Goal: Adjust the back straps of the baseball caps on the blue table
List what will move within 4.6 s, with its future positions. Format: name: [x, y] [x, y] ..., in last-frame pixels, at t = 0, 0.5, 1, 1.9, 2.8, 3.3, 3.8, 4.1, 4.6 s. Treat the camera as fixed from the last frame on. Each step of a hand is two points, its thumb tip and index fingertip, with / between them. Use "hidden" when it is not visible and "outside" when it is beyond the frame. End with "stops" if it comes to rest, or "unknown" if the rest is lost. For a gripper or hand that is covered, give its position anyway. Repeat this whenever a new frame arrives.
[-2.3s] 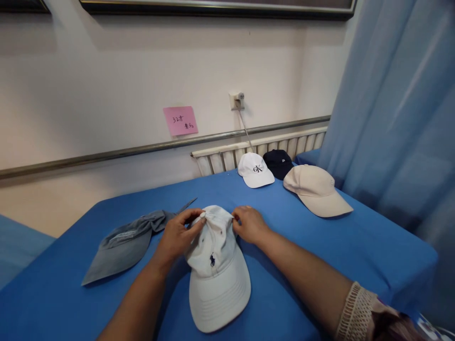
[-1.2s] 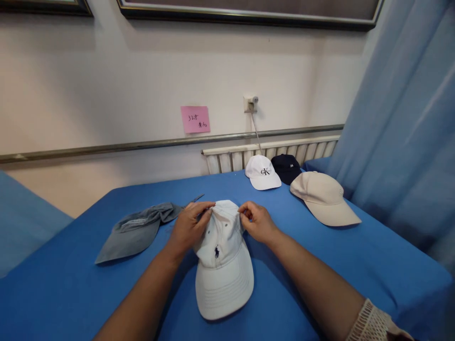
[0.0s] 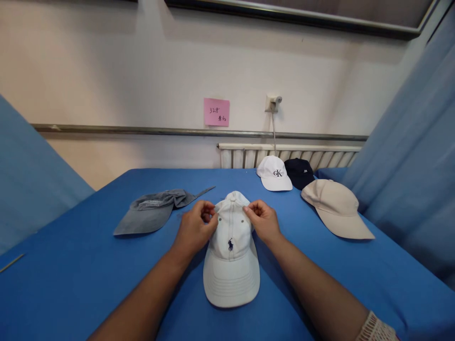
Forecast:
pale blue Polo cap: [231, 248] [226, 248] [225, 249] [224, 250] [225, 250] [222, 247] [224, 242] [222, 246] [218, 254]
left hand: [216, 217]/[216, 212] [210, 212]/[210, 201] [204, 211]/[206, 203] [226, 212]/[228, 208] [221, 206]/[221, 201] [211, 201]/[212, 198] [211, 198]/[210, 196] [210, 200]/[212, 191] [222, 211]/[225, 204]
right hand: [244, 209]/[246, 214] [244, 213]/[243, 216] [246, 212]/[244, 215] [230, 208]/[224, 206] [236, 206]/[231, 205] [240, 216]/[233, 210] [246, 209]/[246, 211] [242, 218]/[240, 219] [241, 214]/[235, 217]

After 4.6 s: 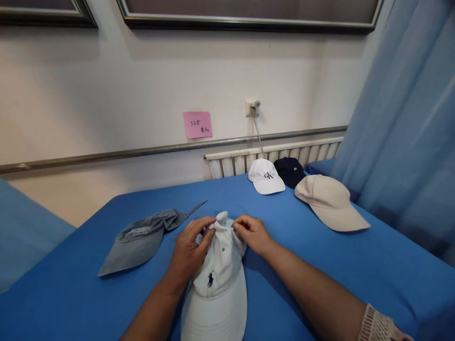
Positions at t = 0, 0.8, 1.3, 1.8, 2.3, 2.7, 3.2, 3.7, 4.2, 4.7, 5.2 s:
pale blue Polo cap: [216, 279] [220, 277] [219, 279] [219, 282] [221, 283] [215, 274] [217, 275] [215, 279] [216, 272] [214, 262] [230, 236]
left hand: [214, 231]/[217, 222] [221, 228]/[221, 219] [201, 229]/[202, 224] [207, 261]/[208, 257] [212, 265]/[217, 262] [197, 242]/[196, 238] [202, 239]/[201, 237] [204, 239]/[202, 229] [202, 235]/[199, 227] [190, 236]/[189, 231] [198, 238]/[198, 235]
right hand: [235, 229]/[231, 233] [241, 218]/[236, 217] [243, 220]/[236, 218] [231, 240]/[235, 238] [232, 243]/[237, 246] [239, 233]/[245, 240] [234, 237]/[240, 244] [234, 235]/[238, 242] [223, 335]/[227, 312] [243, 311]/[246, 300] [256, 255]/[255, 251]

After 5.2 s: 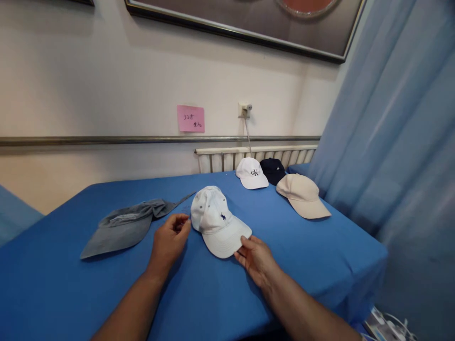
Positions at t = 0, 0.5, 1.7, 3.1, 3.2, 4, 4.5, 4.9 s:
pale blue Polo cap: [219, 222] [273, 196] [275, 203] [277, 206] stops
gray denim cap: [124, 227] [124, 227] [124, 227] [198, 208] [200, 210] [199, 216] [206, 218] [209, 222]
left hand: [191, 221]/[190, 220] [202, 228]/[200, 228] [211, 237]/[211, 239] [189, 222]/[192, 228] [188, 223]/[192, 229] [183, 206]/[184, 208] [187, 209]/[188, 212] [189, 215]/[190, 220]
right hand: [241, 236]/[241, 234] [289, 216]/[292, 214] [296, 229]/[296, 224] [238, 211]/[239, 205] [242, 209]/[243, 203] [230, 215]/[228, 211] [221, 226]/[217, 221] [232, 212]/[229, 217]

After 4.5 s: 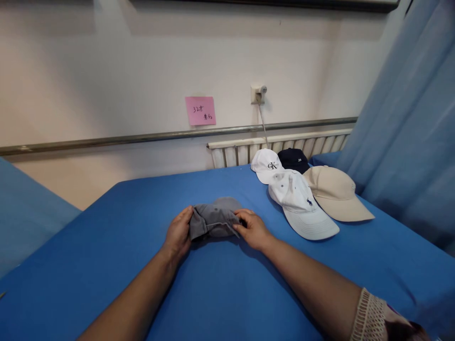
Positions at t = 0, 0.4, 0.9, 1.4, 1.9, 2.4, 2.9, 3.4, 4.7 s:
gray denim cap: [216, 220] [220, 225] [218, 227] [217, 232] [219, 229] [217, 231] [214, 234] [217, 228] [217, 229]
left hand: [197, 207]/[199, 211] [201, 214]/[202, 218] [213, 236]/[220, 224] [207, 232]/[209, 222] [222, 259]/[231, 244] [210, 238]/[211, 228] [205, 230]/[206, 223] [213, 230]/[210, 222] [226, 241]/[222, 229]
right hand: [235, 226]/[230, 220] [246, 211]/[243, 216] [235, 235]/[226, 233] [233, 237]/[228, 234] [240, 253]/[231, 243] [242, 250]/[229, 242] [245, 249]/[227, 242] [234, 224]/[234, 225] unknown

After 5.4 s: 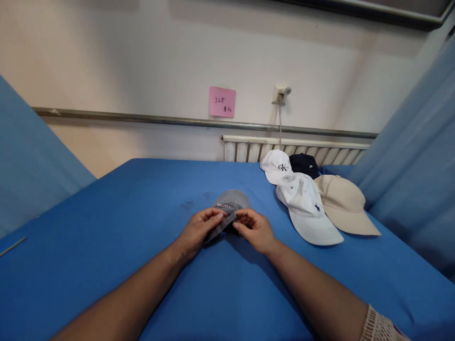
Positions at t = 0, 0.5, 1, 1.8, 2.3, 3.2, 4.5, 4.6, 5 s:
left hand: [226, 217]/[226, 216] [232, 250]/[235, 242] [237, 243]/[234, 247] [228, 224]/[223, 234] [227, 228]/[222, 237] [230, 232]/[234, 221] [228, 228]/[232, 221] [228, 228]/[231, 220] [229, 228]/[227, 221]
right hand: [233, 225]/[232, 218] [237, 222]/[235, 214] [236, 224]/[236, 215] [231, 231]/[231, 222] [230, 235]/[229, 226] [228, 233]/[235, 221] [243, 216]/[244, 222] [244, 216]/[244, 223] [234, 227]/[233, 216]

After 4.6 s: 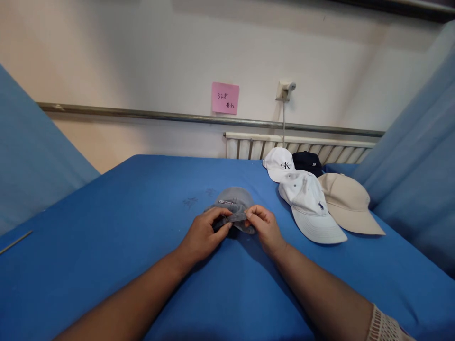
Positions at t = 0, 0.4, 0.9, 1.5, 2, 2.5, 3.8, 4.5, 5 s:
left hand: [231, 225]/[233, 217] [231, 224]/[229, 217] [233, 225]/[228, 218] [232, 227]/[227, 224] [233, 227]/[226, 225] [228, 216]/[232, 216] [223, 211]/[223, 212] [229, 221]/[224, 224] [228, 223]/[221, 228]
right hand: [246, 213]/[246, 219] [237, 224]/[235, 213] [233, 224]/[233, 217] [231, 226]/[232, 220] [232, 228]/[230, 219] [233, 225]/[231, 217] [232, 226]/[231, 221] stops

